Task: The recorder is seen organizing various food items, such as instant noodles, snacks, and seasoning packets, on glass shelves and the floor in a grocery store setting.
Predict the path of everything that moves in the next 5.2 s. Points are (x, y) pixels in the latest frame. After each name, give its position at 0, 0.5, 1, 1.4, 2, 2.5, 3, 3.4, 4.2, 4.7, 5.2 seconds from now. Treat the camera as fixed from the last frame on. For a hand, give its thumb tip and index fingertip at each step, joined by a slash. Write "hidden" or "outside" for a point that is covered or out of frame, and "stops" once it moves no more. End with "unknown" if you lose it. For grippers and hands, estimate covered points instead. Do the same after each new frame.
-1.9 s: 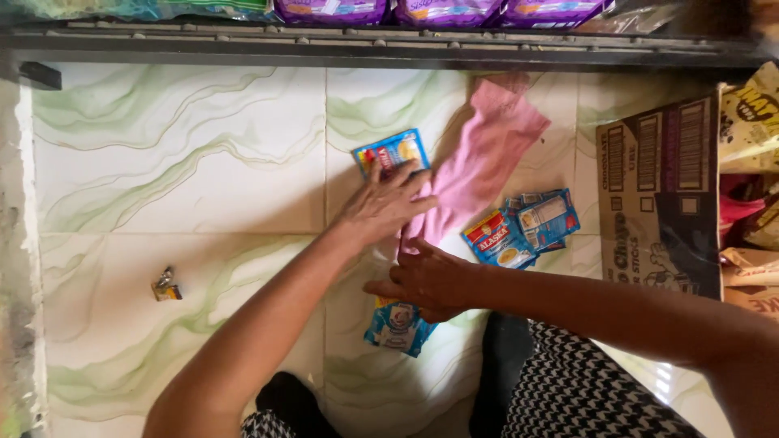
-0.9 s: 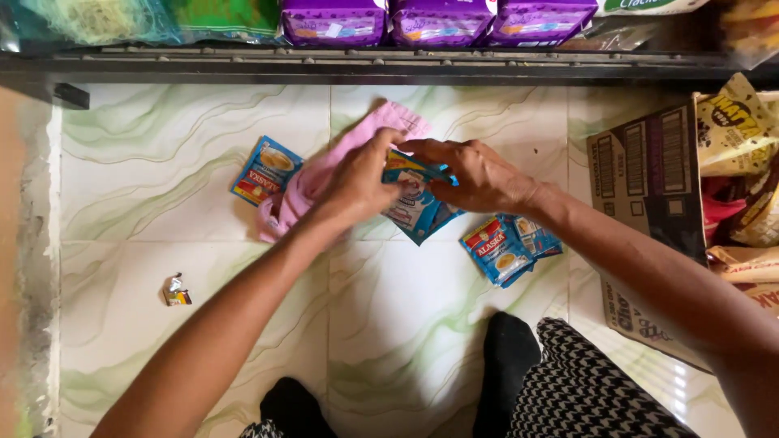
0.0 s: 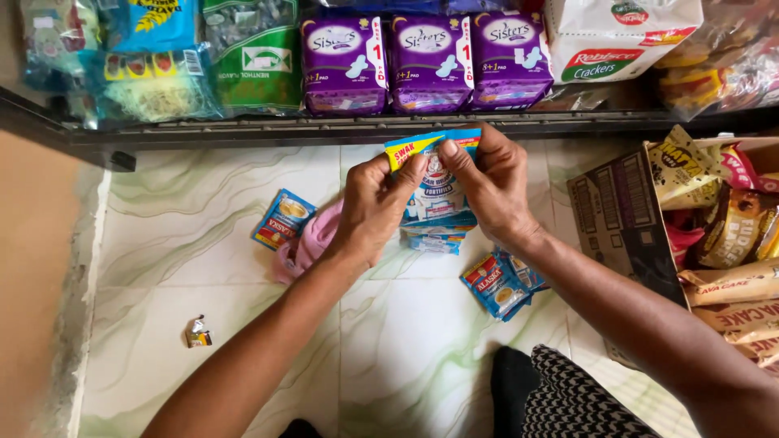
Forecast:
strip of blue Bear Brand milk sachets: (435, 179) (430, 178) (434, 168) (439, 168) (439, 154) (426, 207) (408, 215) (414, 215) (436, 181) (421, 179) (444, 174)
left hand: (423, 159)/(430, 168) (401, 143)/(414, 166) (401, 138)/(410, 171) (421, 151)/(424, 165) (382, 196)/(407, 213) (394, 216)/(376, 174) (390, 195)/(370, 167) (395, 205)/(387, 190) (396, 185)/(387, 163) (412, 185)/(404, 172) (361, 212)/(385, 226)
right hand: (444, 149)/(442, 150) (457, 134)/(448, 155) (452, 133)/(450, 143) (460, 127)/(451, 139) (458, 126)/(450, 128) (439, 174)/(446, 173) (428, 191)/(435, 190) (426, 193)/(417, 183) (461, 139)/(458, 153) (444, 144)/(444, 150) (454, 134)/(440, 143)

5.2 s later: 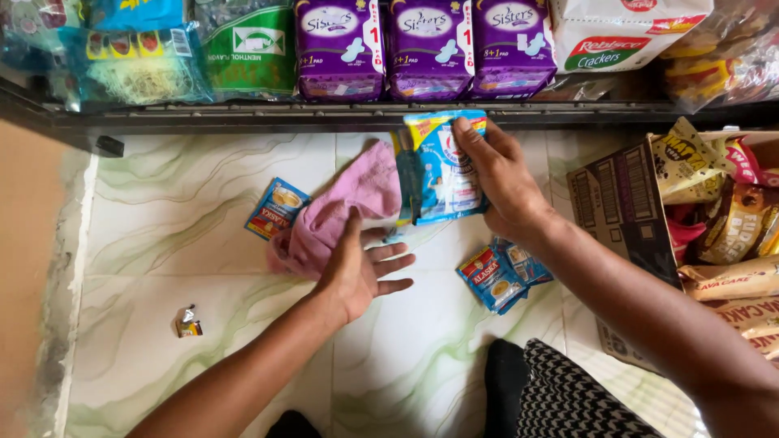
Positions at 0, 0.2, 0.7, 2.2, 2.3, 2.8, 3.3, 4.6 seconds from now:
strip of blue Bear Brand milk sachets: (446, 167) (425, 200) (413, 218) (403, 219) (402, 227) (401, 225) (401, 229) outside
left hand: (357, 204)/(382, 219) (383, 210)/(379, 194) (426, 217)/(359, 150) (394, 245)/(393, 195) (396, 246)/(391, 197) (396, 247)/(378, 204) (397, 254)/(377, 210) outside
right hand: (457, 126)/(442, 134) (438, 155)/(425, 166) (425, 186)/(427, 156) (420, 236)/(400, 185) (421, 235)/(403, 193) (420, 238)/(418, 191) (422, 239)/(421, 207) outside

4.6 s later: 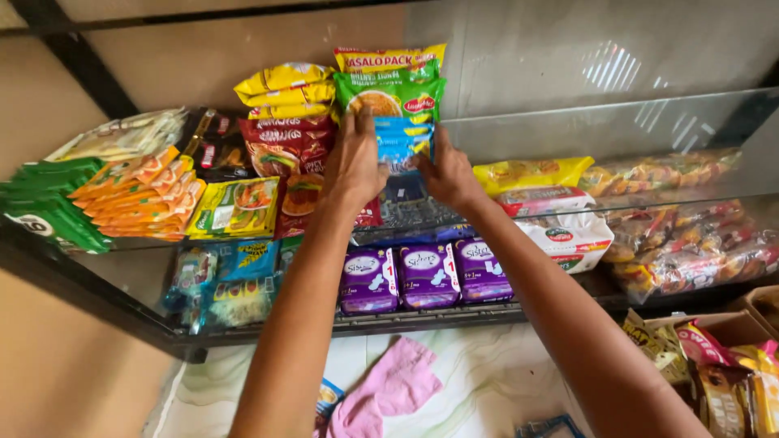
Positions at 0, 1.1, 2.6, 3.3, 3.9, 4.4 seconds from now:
strip of blue Bear Brand milk sachets: (402, 142) (384, 134) hidden hidden hidden hidden
blue Alaska evaporated creamer sachet: (327, 397) (327, 397) (380, 353) (449, 387) (484, 398) (465, 398)
bunch of blue Alaska sachets: (548, 430) (548, 430) (548, 430) (524, 419) (533, 432) outside
left hand: (383, 170)/(367, 108) (383, 160)/(374, 122) (376, 353)/(374, 344) (478, 433)/(476, 399) (462, 414)/(467, 407) (479, 437)/(469, 395)
right hand: (417, 154)/(436, 117) (400, 162)/(399, 128) (416, 367)/(407, 359) (504, 435)/(498, 409) (538, 427)/(520, 387) (515, 423)/(497, 401)

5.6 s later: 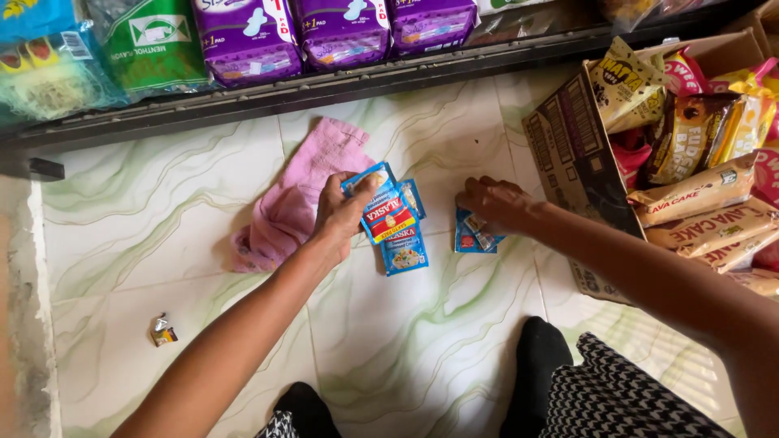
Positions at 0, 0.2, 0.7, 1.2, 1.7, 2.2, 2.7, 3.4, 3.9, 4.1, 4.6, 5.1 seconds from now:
bunch of blue Alaska sachets: (383, 207) (391, 220) (389, 216) (400, 218) (383, 227) (393, 242) (410, 228) (392, 237) (387, 236) (383, 235) (397, 239) (378, 217)
blue Alaska sachet: (472, 238) (472, 238) (472, 238) (472, 238) (472, 238) (472, 238) (472, 238) (472, 238) (475, 265) (454, 250) (392, 256) (371, 228)
left hand: (373, 179)/(363, 178) (383, 200)/(371, 184) (355, 171)/(375, 180) (400, 205)/(372, 168) (367, 182)/(389, 200) (390, 198)/(414, 214) (409, 224)/(401, 199) (387, 231)/(403, 207) (387, 232)/(389, 197) (381, 229)/(375, 190) (387, 213)/(389, 199) (379, 206)/(349, 181)
right hand: (476, 229)/(462, 208) (461, 223)/(460, 213) (420, 244)/(400, 234) (416, 213)/(416, 186) (429, 186)/(416, 168) (398, 236)/(379, 209) (425, 205)/(427, 191) (452, 219)/(456, 209) (474, 242)/(461, 234) (457, 221)/(451, 222) (423, 227)/(402, 218) (403, 198)/(398, 183)

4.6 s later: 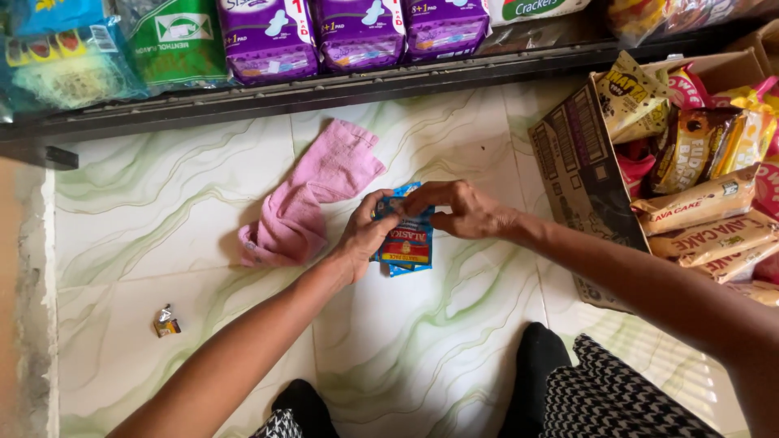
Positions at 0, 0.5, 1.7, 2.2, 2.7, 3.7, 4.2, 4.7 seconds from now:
blue Alaska evaporated creamer sachet: (408, 191) (408, 191) (408, 191) (408, 191) (408, 191) (402, 201) (400, 204) (427, 193)
bunch of blue Alaska sachets: (403, 234) (384, 212) (353, 213) (353, 216) (369, 224) (386, 235) (353, 221) (350, 220)
blue Alaska condensed creamer sachet: (407, 269) (407, 269) (401, 279) (410, 248) (316, 167) (339, 240) (309, 221) (316, 223)
blue Alaska sachet: (407, 235) (382, 213) (347, 216) (341, 223) (349, 230) hidden hidden hidden
left hand: (394, 208)/(395, 194) (386, 201)/(356, 175) (350, 196)/(336, 182) (350, 200)/(338, 186) (363, 206)/(357, 195) (360, 176)/(390, 182) (345, 192)/(358, 196) (323, 184)/(347, 191)
right hand: (429, 221)/(409, 212) (410, 194)/(404, 179) (407, 272)/(409, 237) (421, 238)/(405, 213) (400, 189)/(398, 179) (380, 195)/(374, 180) (402, 212)/(397, 179) (437, 191)/(435, 190)

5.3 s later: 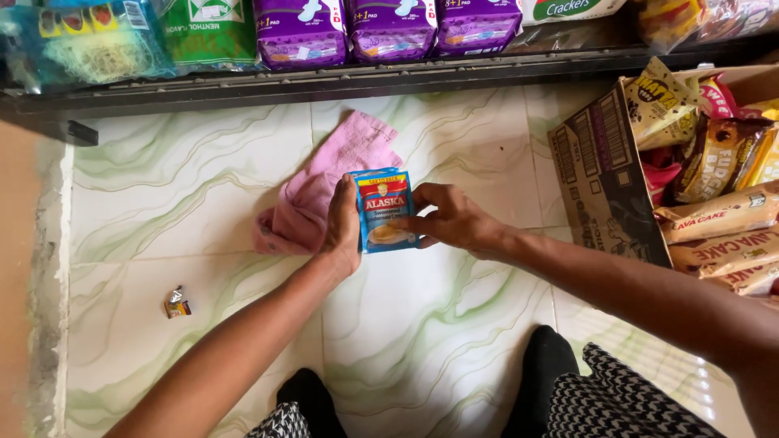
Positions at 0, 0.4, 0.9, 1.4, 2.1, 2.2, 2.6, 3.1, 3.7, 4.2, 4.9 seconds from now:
blue Alaska evaporated creamer sachet: (387, 212) (399, 210) (398, 211) (396, 215) (456, 212) (451, 243) (423, 248) (426, 219) (412, 206) (413, 213) (412, 202)
bunch of blue Alaska sachets: (382, 209) (390, 207) (392, 204) (392, 205) (405, 226) (412, 240) (421, 248) (426, 219) (412, 206) (413, 213) (412, 202)
left hand: (344, 177)/(365, 177) (346, 168)/(371, 166) (348, 162)/(373, 162) (347, 164)/(372, 160) (364, 164)/(411, 186) (371, 169)/(416, 200) (427, 262)/(429, 228) (406, 229)/(419, 188) (403, 221)/(394, 182) (396, 234)/(396, 189) (387, 217)/(395, 186)
right hand: (402, 223)/(404, 211) (402, 218)/(410, 196) (405, 215)/(410, 193) (404, 222)/(408, 191) (451, 197)/(427, 181) (444, 229)/(417, 216) (426, 236)/(409, 198) (433, 225)/(416, 175) (424, 215)/(426, 174) (428, 227)/(420, 187) (425, 220)/(420, 179)

